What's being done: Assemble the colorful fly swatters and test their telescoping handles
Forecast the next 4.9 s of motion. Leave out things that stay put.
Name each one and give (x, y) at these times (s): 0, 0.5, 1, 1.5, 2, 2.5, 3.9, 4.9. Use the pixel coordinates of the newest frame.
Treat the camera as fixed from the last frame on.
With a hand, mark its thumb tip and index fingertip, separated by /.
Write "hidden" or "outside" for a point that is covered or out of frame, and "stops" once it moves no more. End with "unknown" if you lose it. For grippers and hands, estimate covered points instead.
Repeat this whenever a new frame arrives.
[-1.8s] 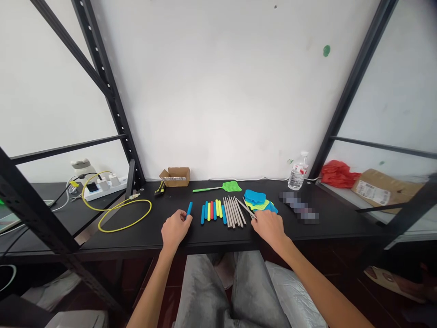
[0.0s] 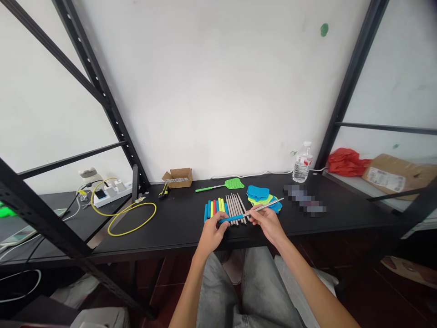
blue handle grip: (232, 219) (234, 220) (223, 215) (225, 215) (227, 218) (224, 224) (217, 220) (220, 220)
metal telescoping rod: (264, 207) (264, 208) (248, 207) (250, 207) (251, 210) (246, 216) (237, 208) (241, 210)
blue swatter head: (258, 192) (258, 192) (258, 192) (258, 192) (258, 192) (258, 192) hidden (270, 197)
left hand: (228, 221)/(230, 219) (230, 222)/(233, 224) (216, 212)/(222, 223) (222, 217)/(224, 215) (224, 220)/(225, 217) (231, 224)/(231, 220) (225, 219)/(225, 216) (227, 220)/(227, 216)
right hand: (251, 211)/(252, 211) (247, 214)/(248, 214) (261, 204)/(257, 204) (255, 206)/(252, 207) (254, 208)/(255, 215) (247, 214)/(248, 223) unknown

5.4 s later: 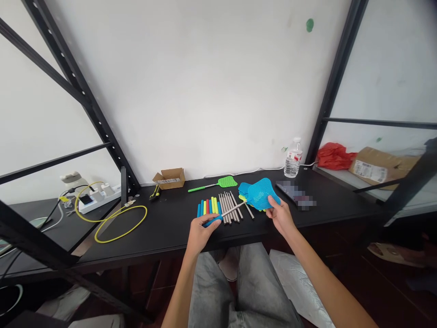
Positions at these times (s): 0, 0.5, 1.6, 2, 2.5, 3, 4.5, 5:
blue handle grip: (212, 220) (213, 223) (212, 221) (213, 220) (207, 211) (195, 187) (196, 194) (196, 194)
metal telescoping rod: (233, 209) (235, 211) (231, 211) (232, 211) (226, 202) (211, 182) (211, 188) (211, 188)
blue swatter head: (261, 194) (261, 196) (256, 197) (256, 197) (251, 192) (230, 177) (228, 182) (228, 182)
left hand: (220, 220)/(220, 217) (221, 221)/(222, 219) (220, 221)/(219, 219) (221, 219)/(221, 220) (214, 209)/(213, 206) (203, 185)/(202, 184) (198, 220)/(193, 222) (196, 214)/(193, 215)
right hand: (268, 197)/(270, 203) (268, 197)/(271, 206) (262, 201)/(264, 213) (262, 200)/(263, 213) (260, 200)/(257, 211) (261, 199)/(253, 207) (256, 207)/(253, 212) (255, 207)/(253, 212)

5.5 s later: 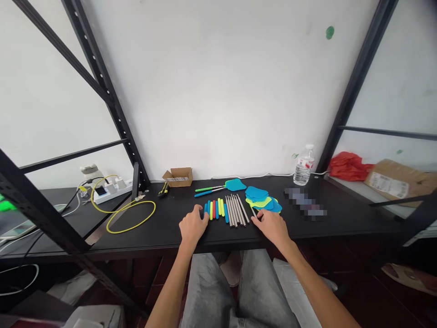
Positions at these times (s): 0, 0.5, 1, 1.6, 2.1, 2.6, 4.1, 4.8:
blue handle grip: (206, 210) (206, 209) (205, 209) (222, 208) (236, 215) (235, 212) (230, 213) (224, 209)
metal telescoping rod: (254, 212) (249, 209) (255, 208) (273, 208) (280, 206) (269, 205) (257, 211) (247, 210)
left hand: (204, 214)/(201, 211) (204, 213)/(202, 214) (204, 213)/(201, 214) (216, 213)/(216, 211) (230, 217)/(228, 218) (229, 215)/(226, 215) (225, 212)/(224, 222) (219, 209)/(217, 211)
right hand: (255, 218)/(259, 220) (257, 220)/(262, 228) (261, 214)/(260, 222) (265, 211)/(264, 214) (275, 203)/(268, 204) (274, 203)/(268, 204) (263, 207)/(256, 209) (261, 209)/(256, 211)

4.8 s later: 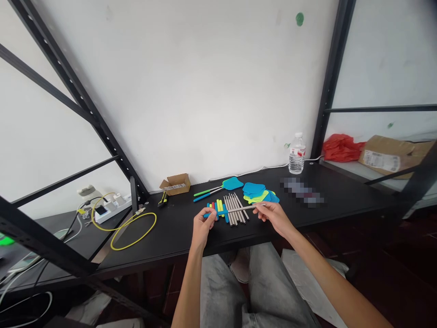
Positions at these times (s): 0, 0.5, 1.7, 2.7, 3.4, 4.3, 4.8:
metal telescoping rod: (244, 208) (244, 214) (242, 207) (243, 209) (236, 208) (235, 206) (236, 205)
blue swatter head: (254, 189) (254, 189) (254, 189) (254, 189) (254, 189) (269, 183) (268, 193)
left hand: (216, 212)/(216, 214) (224, 217)/(223, 217) (221, 216)/(221, 214) (221, 217)/(221, 215) (220, 216)/(221, 213) stops
right hand: (257, 205)/(253, 208) (253, 211)/(252, 221) (256, 206)/(253, 206) (256, 206)/(254, 208) (251, 191)/(260, 179) (272, 188)/(278, 194) (272, 199)/(274, 205)

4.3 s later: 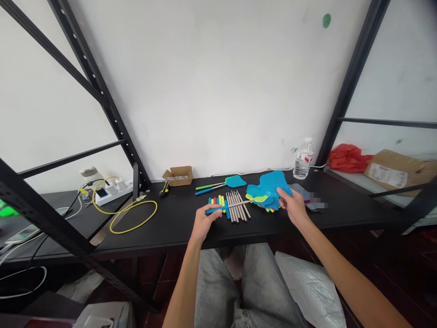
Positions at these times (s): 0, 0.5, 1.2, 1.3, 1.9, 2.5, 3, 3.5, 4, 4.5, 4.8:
blue swatter head: (274, 184) (273, 194) (271, 195) (271, 195) (271, 196) (272, 197) (271, 198) (272, 197) (271, 201) stops
right hand: (277, 189)/(282, 195) (277, 200)/(277, 206) (275, 200)/(276, 207) (275, 200)/(276, 207) (275, 202)/(280, 210) (276, 204)/(284, 211) (276, 206)/(285, 212) (278, 201)/(283, 211) (279, 198)/(272, 201) (279, 199)/(275, 205) (278, 199)/(278, 208)

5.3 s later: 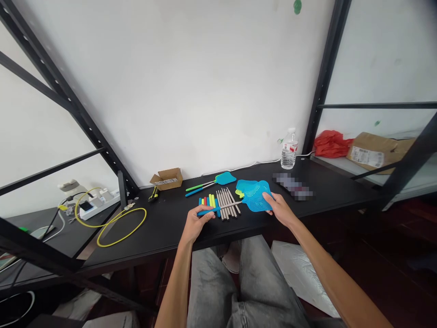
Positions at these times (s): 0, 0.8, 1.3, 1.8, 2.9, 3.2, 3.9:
blue handle grip: (208, 211) (207, 212) (194, 187) hidden hidden hidden hidden
metal telescoping rod: (231, 205) (230, 204) (204, 179) (207, 187) stops
blue swatter head: (257, 196) (257, 195) (220, 169) (225, 180) stops
left hand: (214, 212)/(214, 210) (211, 210)/(211, 209) (186, 190)/(188, 189) (193, 194)/(193, 193) (198, 208)/(195, 212) (194, 208)/(193, 213) (200, 208)/(199, 210)
right hand: (264, 194)/(266, 204) (263, 192)/(266, 203) (265, 190)/(257, 195) (264, 190)/(257, 195) (257, 196)/(252, 200) (251, 202)/(251, 208) (241, 207)/(243, 210)

